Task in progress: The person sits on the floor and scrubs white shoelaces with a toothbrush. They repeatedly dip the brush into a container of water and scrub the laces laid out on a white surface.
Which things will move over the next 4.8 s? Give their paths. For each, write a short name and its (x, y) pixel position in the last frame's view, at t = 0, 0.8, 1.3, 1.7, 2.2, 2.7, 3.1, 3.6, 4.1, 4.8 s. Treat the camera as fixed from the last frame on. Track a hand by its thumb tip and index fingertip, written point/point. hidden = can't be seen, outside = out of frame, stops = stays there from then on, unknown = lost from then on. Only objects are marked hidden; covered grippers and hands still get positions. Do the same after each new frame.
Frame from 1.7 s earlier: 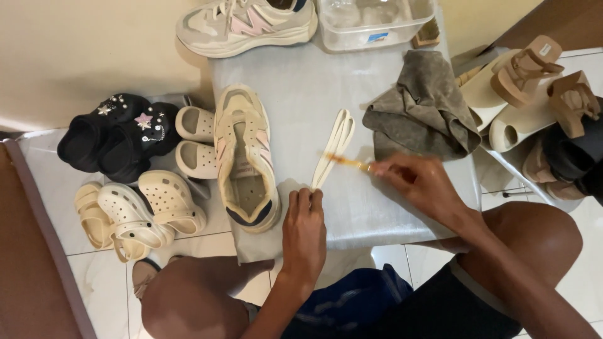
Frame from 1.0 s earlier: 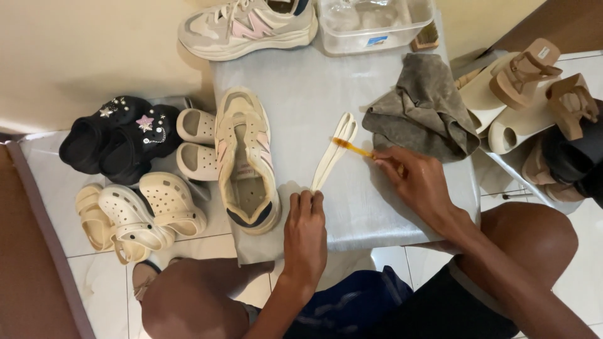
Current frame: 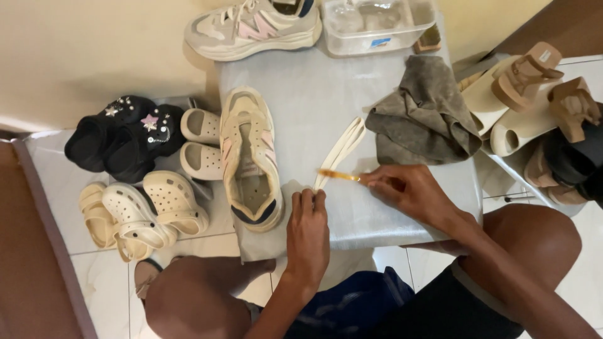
orange toothbrush: (352, 178) (358, 131) (346, 172) (346, 165) (343, 187) (357, 153) (362, 135) (368, 139) (371, 139) (363, 158)
white folded shoelace: (337, 155) (324, 151) (320, 150) (321, 147) (328, 148) (331, 152) (333, 152) (334, 153) stops
right hand: (372, 188)/(366, 183) (374, 138)/(370, 135) (367, 178)/(362, 173) (361, 173)/(358, 173) (362, 192)/(356, 192) (372, 162)/(367, 158) (375, 147)/(374, 145) (379, 149)/(376, 144) (386, 152)/(383, 149) (379, 167)/(373, 164)

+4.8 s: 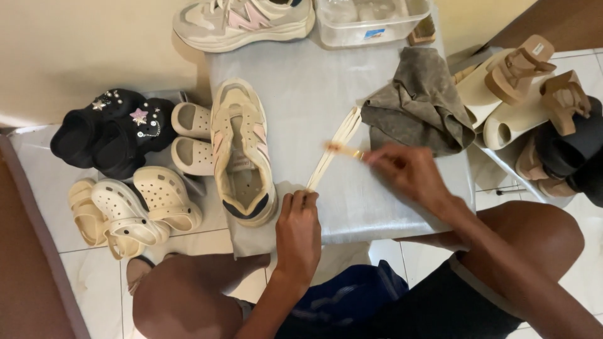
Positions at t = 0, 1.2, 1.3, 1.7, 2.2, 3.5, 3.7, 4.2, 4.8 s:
orange toothbrush: (357, 154) (358, 157) (372, 132) (376, 131) (368, 144) (343, 152) (360, 129) (346, 108) (334, 114)
white folded shoelace: (332, 152) (329, 153) (329, 154) (327, 155) (323, 157) (337, 126) (330, 125) (325, 126) (327, 136)
left hand: (311, 207)/(318, 197) (304, 218)/(310, 197) (304, 218)/(309, 199) (299, 222)/(306, 202) (300, 218)/(306, 203) (307, 159)/(313, 154) (303, 162)/(311, 156) (304, 166)/(308, 156) (341, 183)/(347, 174)
right hand: (373, 164)/(367, 161) (378, 165)/(370, 162) (388, 147)/(384, 136) (391, 144)/(388, 136) (384, 155)/(380, 155) (354, 160)/(351, 158) (367, 138)/(365, 138) (349, 128)/(350, 112) (343, 128)/(337, 117)

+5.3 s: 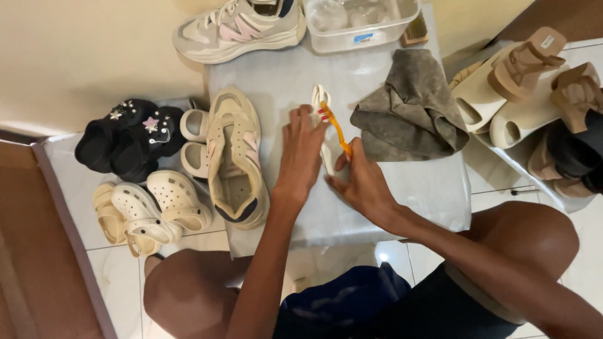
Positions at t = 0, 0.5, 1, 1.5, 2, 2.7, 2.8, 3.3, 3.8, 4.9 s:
orange toothbrush: (339, 133) (345, 101) (340, 105) (341, 105) (334, 115) (352, 90) (374, 70) (377, 18) outside (350, 131)
white folded shoelace: (323, 137) (321, 154) (320, 155) (325, 145) (325, 147) (326, 148) (326, 149) (310, 161) (311, 158) (317, 158)
left hand: (310, 147)/(329, 129) (315, 171)/(301, 171) (303, 179)/(306, 167) (317, 157)/(319, 145) (313, 151)/(319, 138) (311, 148)/(322, 136) (315, 158)/(322, 146) (298, 205)/(294, 181) (294, 211)/(299, 180) (298, 209)/(307, 187)
right hand: (330, 183)/(346, 163) (349, 146)/(358, 130) (343, 155)/(350, 139) (350, 142)/(358, 133) (346, 146)/(353, 137) (348, 125)/(362, 121) (370, 107)/(380, 108) (397, 14)/(395, 8) outside (359, 140)/(360, 141)

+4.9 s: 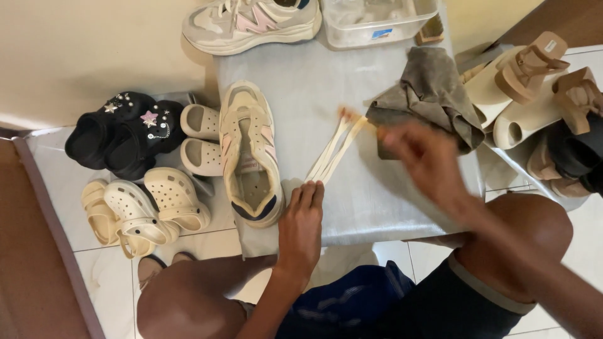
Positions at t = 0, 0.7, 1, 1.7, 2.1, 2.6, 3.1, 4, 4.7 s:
orange toothbrush: (371, 128) (358, 157) (354, 164) (362, 157) (364, 156) (384, 147) (359, 121) (367, 146) (365, 147)
left hand: (309, 206)/(320, 184) (313, 204)/(320, 186) (314, 206)/(319, 187) (308, 216)/(314, 184) (308, 219)/(313, 185) (307, 221)/(311, 184) (303, 219)/(305, 186) (310, 221)/(310, 199) (319, 207)/(312, 190)
right hand: (380, 138)/(380, 139) (370, 169)/(367, 169) (371, 171)/(366, 172) (380, 175)/(373, 166) (383, 175)/(374, 164) (403, 166)/(398, 152) (377, 136)/(374, 124) (383, 162)/(379, 152) (379, 162)/(375, 149)

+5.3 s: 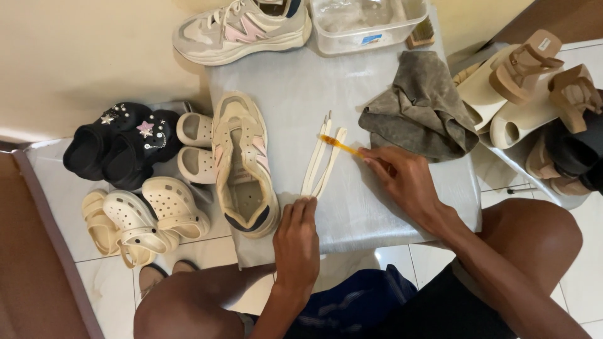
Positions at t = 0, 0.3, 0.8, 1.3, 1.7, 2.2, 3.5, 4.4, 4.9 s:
orange toothbrush: (351, 151) (350, 150) (348, 142) (363, 165) (358, 162) (358, 157) (365, 154) (360, 174) (368, 156)
left hand: (310, 226)/(313, 200) (306, 227)/(307, 192) (310, 227)/(309, 199) (311, 225)/(312, 200) (307, 234)/(310, 200) (306, 244)/(312, 216) (305, 238)/(309, 202) stops
right hand: (368, 166)/(361, 153) (367, 166)/(360, 151) (362, 155)/(358, 141) (384, 178)/(376, 167) (377, 176)/(370, 165) (378, 171)/(370, 158) (383, 168)/(378, 164) (382, 183)/(372, 178) (385, 167)/(379, 161)

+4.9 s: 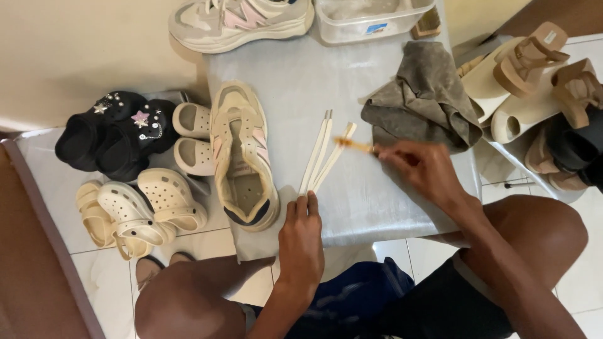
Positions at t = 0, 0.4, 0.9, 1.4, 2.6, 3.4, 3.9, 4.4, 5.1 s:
orange toothbrush: (368, 149) (385, 41) (356, 5) (384, 17) (348, 143) (354, 147) (363, 140) (353, 161) (364, 130)
right hand: (386, 161)/(380, 154) (401, 64)/(401, 57) (362, 6)/(363, 0) (399, 30)/(389, 11) (365, 158)/(363, 148) (371, 161)/(365, 153) (378, 154)/(373, 143) (374, 172)/(365, 165) (379, 144)/(374, 134)

